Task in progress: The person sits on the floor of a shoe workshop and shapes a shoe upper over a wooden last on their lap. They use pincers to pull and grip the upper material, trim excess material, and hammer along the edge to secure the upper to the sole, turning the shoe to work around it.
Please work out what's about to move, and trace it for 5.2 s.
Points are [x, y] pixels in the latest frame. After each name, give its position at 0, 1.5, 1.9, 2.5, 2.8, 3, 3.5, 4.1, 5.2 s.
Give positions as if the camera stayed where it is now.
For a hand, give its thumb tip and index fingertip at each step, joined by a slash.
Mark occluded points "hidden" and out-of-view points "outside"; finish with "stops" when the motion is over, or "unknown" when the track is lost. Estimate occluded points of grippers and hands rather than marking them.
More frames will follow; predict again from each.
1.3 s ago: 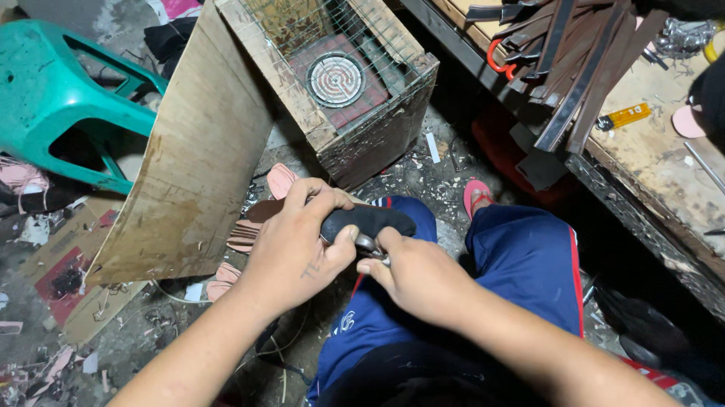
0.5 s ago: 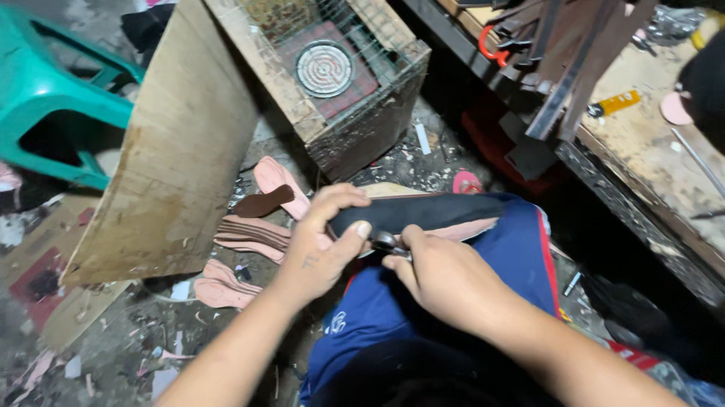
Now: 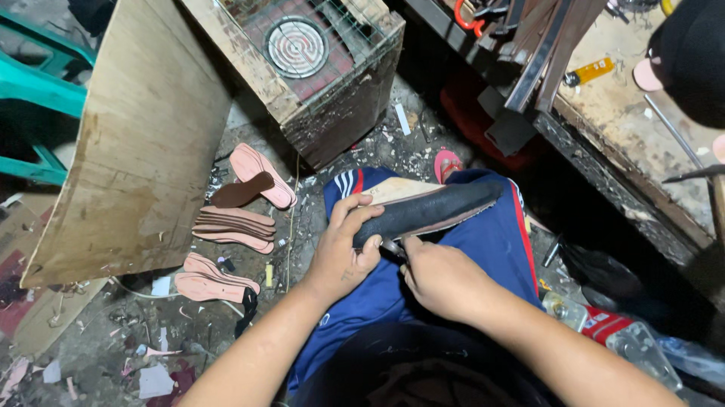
black shoe upper on wooden last: [421, 210] [502, 271] [524, 236] [451, 220] [454, 224] [455, 221] [458, 226] [466, 240] [458, 243]
metal pincers: [397, 250] [546, 274] [531, 266] [514, 259] [507, 259] [508, 254] [510, 245] [534, 276] [498, 244]
left hand: [376, 241]/[378, 210] [496, 323]/[508, 284] [520, 283]/[533, 231] [475, 236]/[498, 197] [458, 245]/[495, 210] [463, 246]/[493, 205] [501, 212]/[501, 186] [509, 226]/[515, 210] [499, 221]/[509, 195]
right hand: [404, 272]/[413, 254] [509, 281]/[527, 248] [473, 269]/[488, 233] [507, 274]/[515, 253] [505, 277]/[512, 259] [499, 262]/[512, 248] [499, 253]/[505, 242] [514, 266]/[507, 270] [506, 255]/[511, 246]

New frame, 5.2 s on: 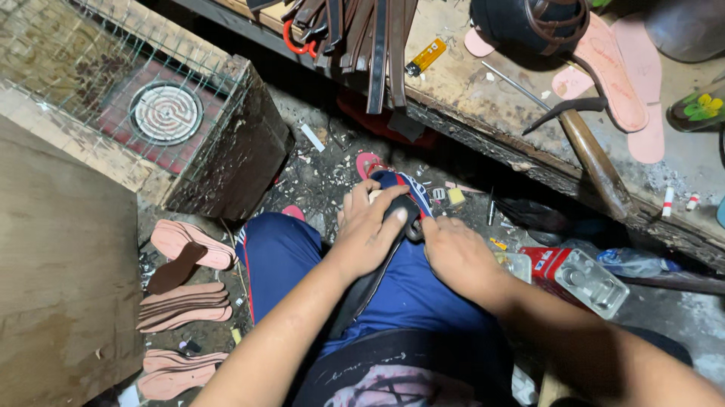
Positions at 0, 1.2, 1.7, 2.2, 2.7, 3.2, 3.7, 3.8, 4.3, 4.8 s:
black shoe upper on wooden last: [376, 251] [375, 233] [377, 230] [376, 230] [375, 230] [359, 252] [360, 268] [358, 268] [349, 269] [340, 263]
metal pincers: [420, 233] [425, 229] [427, 227] [423, 228] [424, 226] [396, 252] [396, 279] [393, 278] [393, 276] [374, 285]
left hand: [404, 217]/[405, 189] [409, 233]/[407, 192] [412, 228]/[416, 194] [410, 223]/[415, 196] [409, 225]/[412, 204] [375, 252]/[380, 220] [379, 278]/[383, 243] [376, 277]/[378, 243] [368, 284]/[368, 245] [355, 260]/[347, 233]
right hand: [430, 241]/[432, 230] [431, 239]/[436, 229] [430, 235]/[437, 226] [428, 234]/[434, 227] [417, 241]/[429, 231] [407, 254]/[406, 245] [418, 279]/[419, 272] [410, 283]/[411, 273] [398, 298]/[406, 276] [397, 296]/[388, 275]

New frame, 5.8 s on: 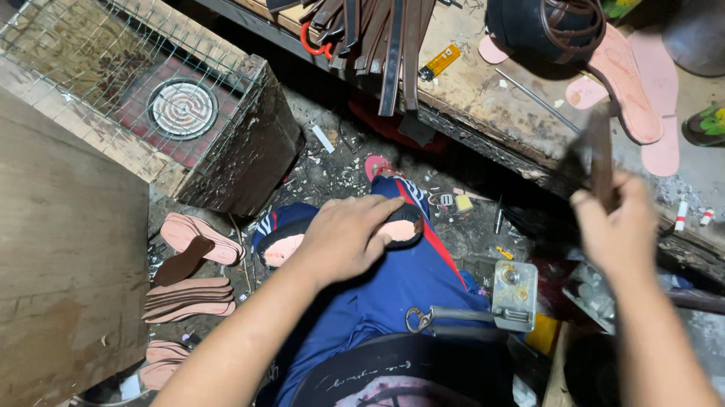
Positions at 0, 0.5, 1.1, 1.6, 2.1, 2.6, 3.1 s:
wooden-handled cobbler's hammer: [600, 164] [468, 233] [459, 249] [453, 249] [452, 221] [473, 249] [460, 260]
left hand: [390, 247]/[401, 198] [387, 257]/[399, 201] [391, 254]/[388, 202] [389, 257]/[378, 192] [381, 247]/[367, 188] [375, 247]/[366, 191] [379, 254]/[355, 189]
right hand: [576, 199]/[594, 185] [466, 247]/[461, 252] [446, 256]/[452, 227] [447, 270]/[466, 247] [468, 256]/[476, 216] [449, 272]/[448, 241] [454, 272]/[452, 244]

